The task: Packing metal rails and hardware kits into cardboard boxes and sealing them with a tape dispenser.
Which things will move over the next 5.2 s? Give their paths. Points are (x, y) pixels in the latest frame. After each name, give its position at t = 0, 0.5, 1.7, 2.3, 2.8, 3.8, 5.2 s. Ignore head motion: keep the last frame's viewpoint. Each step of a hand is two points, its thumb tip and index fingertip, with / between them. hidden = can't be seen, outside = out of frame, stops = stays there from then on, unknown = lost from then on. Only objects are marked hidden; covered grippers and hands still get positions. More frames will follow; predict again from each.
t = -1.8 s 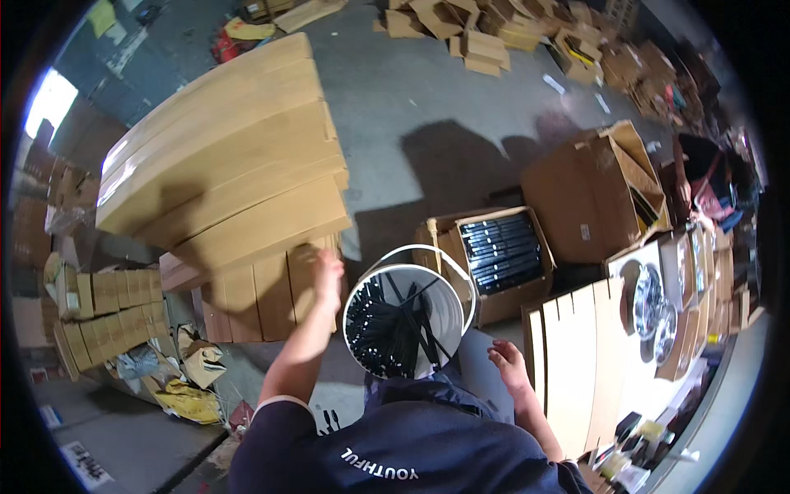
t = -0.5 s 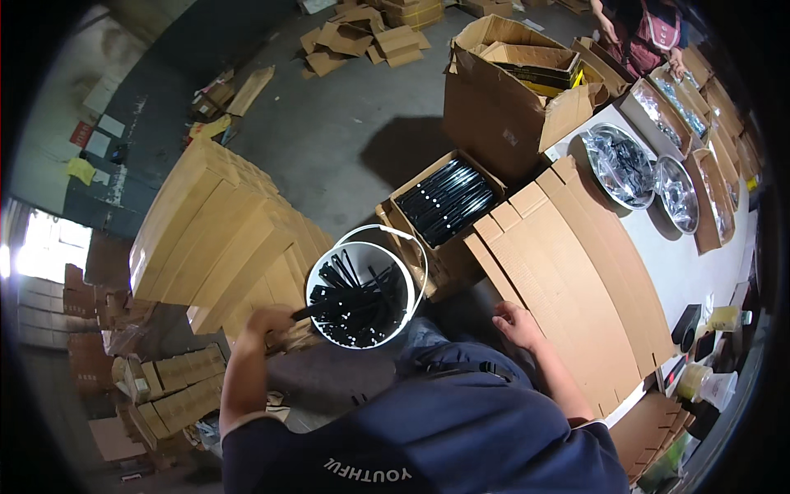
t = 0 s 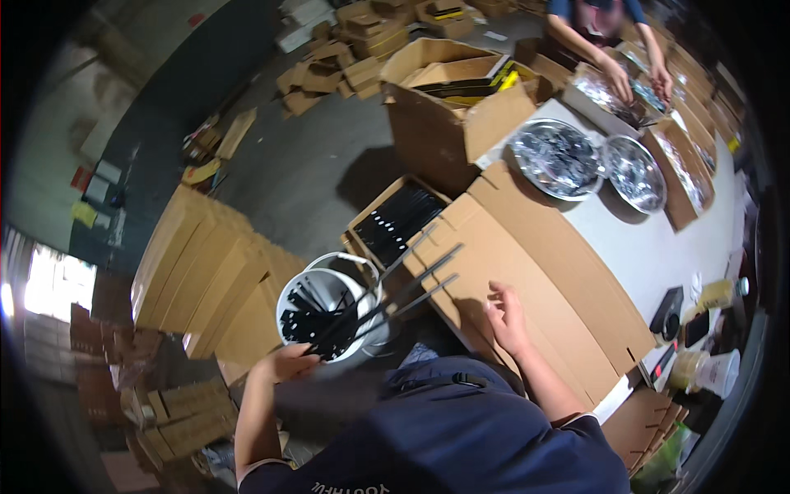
bundle of thin black rods: (377, 309) (546, 310) (523, 287) (547, 299) stops
flat black metal rail: hidden hidden (400, 245) (493, 260) (515, 275) (517, 260) (513, 252)
bag of black parts with wire hooks: (559, 158) (559, 158) (559, 158) (559, 158) (559, 158) (562, 160) (618, 211)
left hand: (318, 360)/(319, 366) (496, 276)/(503, 263) (393, 251)/(391, 246) (461, 249)/(464, 235) (508, 273)/(518, 261) (524, 246)/(533, 220) (546, 201)/(550, 185)
right hand: (485, 306)/(493, 284) (601, 348)/(596, 344) (557, 332)/(578, 331) (574, 292)/(603, 273) (572, 301)/(588, 288) (573, 190)/(580, 179) (620, 229)/(621, 233)

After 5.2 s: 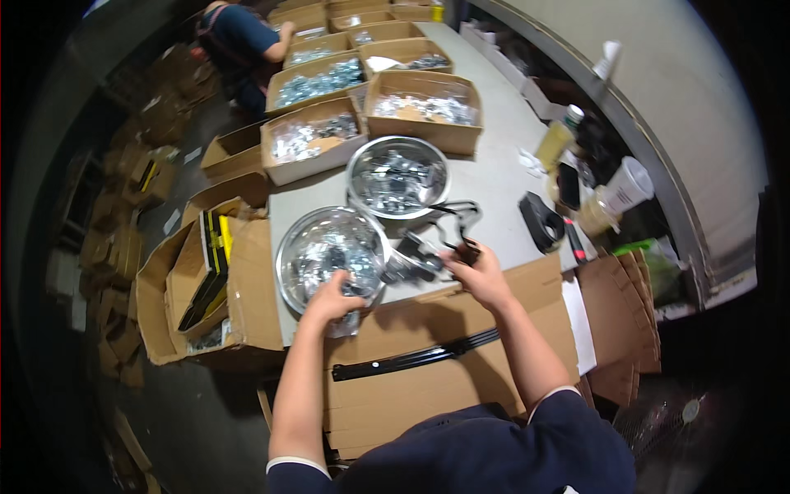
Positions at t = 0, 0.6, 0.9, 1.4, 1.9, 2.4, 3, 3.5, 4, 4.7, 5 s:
bag of black parts with wire hooks: (430, 251) (540, 319) (536, 326) (530, 329) (520, 332) (524, 331) (528, 330) (528, 331) (523, 330) (524, 335) (528, 335)
clear bag of dark hardware: (346, 311) (473, 350) (507, 357) (481, 340) (487, 344) (492, 349) (492, 354) (490, 355) (494, 350) (485, 349) (485, 349)
left hand: (364, 305)/(350, 280) (488, 355)/(475, 339) (517, 368)/(505, 341) (511, 356)/(498, 326) (496, 364)/(481, 334) (484, 339)/(486, 310) (486, 342)/(486, 322) (487, 338)/(476, 323) (499, 362)/(470, 329) (476, 406)/(474, 373) (426, 425)/(432, 391)
right hand: (448, 262)/(451, 261) (552, 308)/(552, 306) (545, 317)/(548, 309) (537, 332)/(538, 317) (522, 339)/(521, 328) (529, 331)/(527, 326) (530, 331)/(530, 326) (530, 332)/(532, 327) (524, 339)/(521, 332) (526, 348)/(519, 319) (448, 304)/(445, 285)

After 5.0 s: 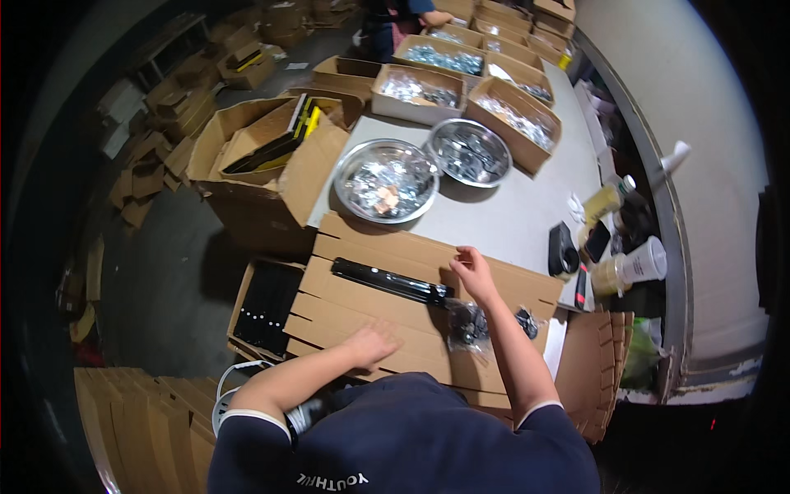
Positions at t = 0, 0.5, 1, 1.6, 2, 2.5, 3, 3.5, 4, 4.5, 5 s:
long folding cardboard box: (417, 311) (408, 298) (419, 312) (408, 309) (415, 305) (420, 308) (419, 312) (419, 313) (420, 308) stops
large steel bowl: (385, 182) (384, 187) (373, 254) (439, 247) (404, 189) (394, 188) stops
bunch of small clear hardware bags: (384, 189) (380, 195) (367, 274) (373, 300) (367, 298) (373, 298) (373, 298) (374, 304) (377, 295) (376, 298) (397, 302)
left hand: (374, 365)/(397, 336) (401, 338)/(411, 289) (395, 343)/(402, 295) (385, 352)/(387, 312) (355, 347)/(359, 295) (348, 347)/(368, 297) (336, 346)/(340, 286) (334, 346)/(353, 318) (342, 336)/(352, 283) (399, 353)/(418, 315) (389, 348)/(405, 295)
right hand: (450, 263)/(455, 249) (413, 229)/(409, 223) (430, 289)/(433, 261) (506, 275)/(506, 239) (436, 216)/(440, 211) (387, 287)/(391, 273) (366, 309)/(361, 302) (431, 325)/(427, 317) (420, 289)/(427, 287) (440, 288)/(463, 256) (457, 280)/(480, 263)

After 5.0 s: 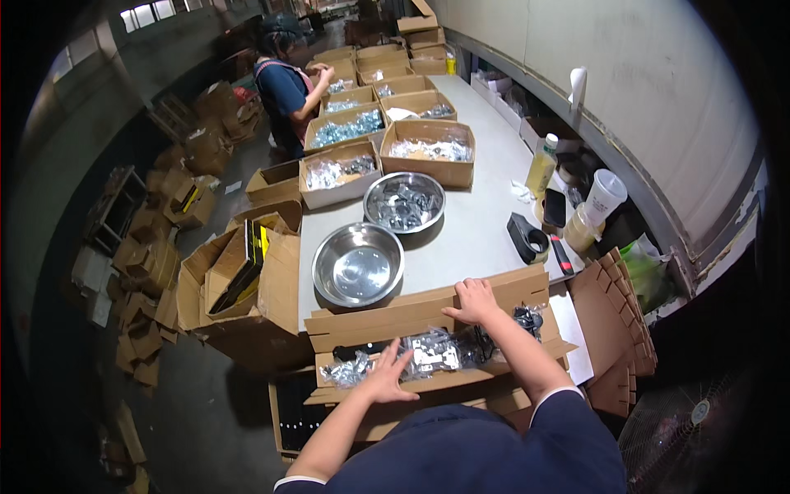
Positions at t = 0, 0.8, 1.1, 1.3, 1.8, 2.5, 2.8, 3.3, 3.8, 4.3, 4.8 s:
long folding cardboard box: (432, 346) (449, 350) (454, 348) (443, 353) (449, 355) (454, 352) (462, 351) (443, 348) (421, 353) (417, 352) (423, 350)
black tape dispenser: (527, 238) (527, 238) (527, 238) (527, 236) (518, 312) (526, 381) (530, 393) (497, 401) (391, 356) (400, 403) (459, 340)
left hand: (417, 398)/(410, 349) (413, 367)/(408, 342) (435, 383)/(441, 351) (465, 375)/(474, 347) (493, 368)/(501, 340) (489, 366)/(496, 340) (511, 355)/(514, 319) (428, 378)/(450, 344) (375, 382)/(381, 360) (383, 378)/(382, 356) (412, 377)/(413, 338)
right hand: (448, 314)/(462, 288) (462, 352)/(467, 329) (470, 345)/(475, 322) (511, 266)/(512, 253) (522, 292)/(520, 280) (526, 392)/(528, 371) (534, 384)/(530, 373) (503, 402)/(508, 384) (383, 350)/(393, 332) (397, 399)/(409, 385) (450, 374)/(451, 348)

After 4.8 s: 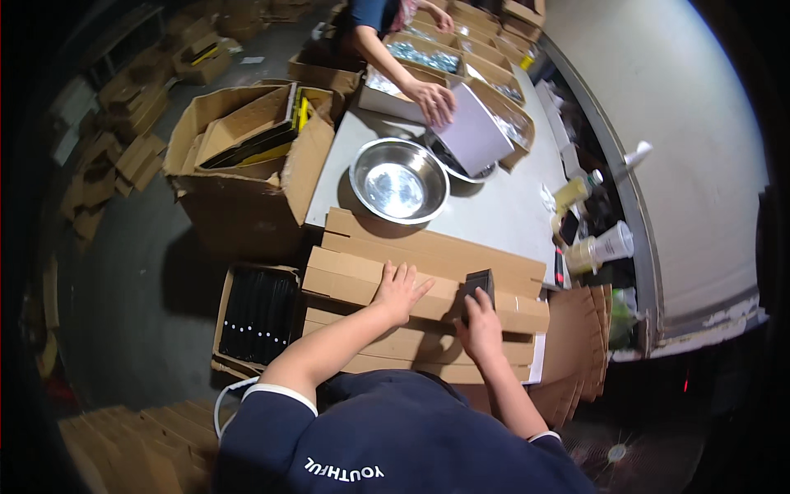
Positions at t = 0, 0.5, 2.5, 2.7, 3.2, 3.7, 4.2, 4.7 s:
long folding cardboard box: (426, 294) (398, 301) (419, 296) (422, 302) (424, 302) (470, 314) (503, 316) (493, 320)
black tape dispenser: (476, 296) (468, 315) (394, 283) (383, 290) (466, 307) (492, 320) stops
left hand: (403, 316)/(421, 278) (358, 280)/(318, 281) (325, 264)/(332, 272) (322, 272)/(317, 279) (345, 275)/(327, 265) (410, 278)/(384, 290) (514, 317)/(526, 293) (511, 318)/(509, 304)
right hand: (453, 326)/(464, 301) (350, 263)/(339, 254) (417, 299)/(388, 266) (412, 300)/(385, 272) (490, 321)/(463, 292) (535, 323)/(549, 311) (506, 317)/(526, 312) (504, 319)/(510, 323)

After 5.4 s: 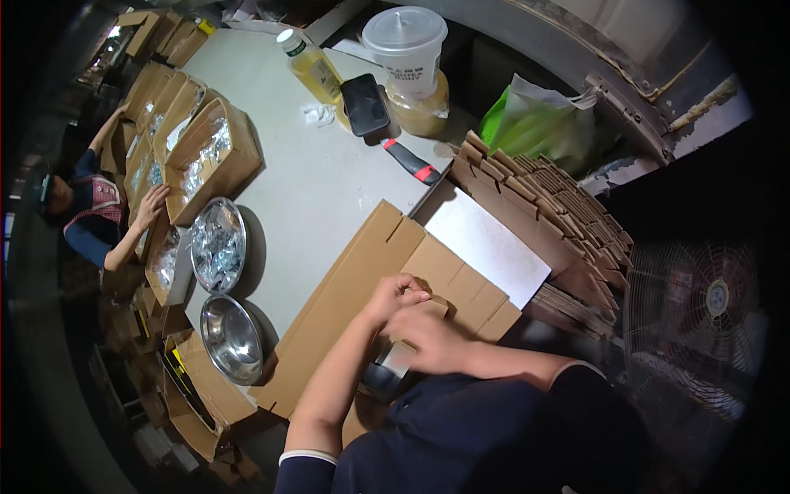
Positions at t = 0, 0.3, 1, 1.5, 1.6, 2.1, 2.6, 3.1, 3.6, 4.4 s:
long folding cardboard box: (401, 352) (386, 380) (388, 362) (384, 366) (376, 363) (377, 382) (361, 383) (367, 400) (426, 440) outside
black tape dispenser: (389, 368) (406, 355) (433, 294) (443, 276) (439, 290) (350, 195) (341, 183) (341, 183) (341, 183) hidden
left hand: (429, 294)/(420, 296) (407, 313)/(411, 322) (441, 350)/(424, 329) (439, 353)/(426, 324) (440, 352)/(428, 324) (455, 338)/(440, 315) (323, 446)/(311, 452) (331, 452)/(336, 447) outside/(437, 488) outside
right hand: (396, 359)/(399, 335) (415, 355)/(414, 335) (430, 285)/(440, 262) (444, 264)/(448, 242) (434, 282)/(437, 255) (360, 211)/(371, 192) (400, 285)/(399, 268) (396, 315)/(392, 300) (370, 340)/(376, 339) outside

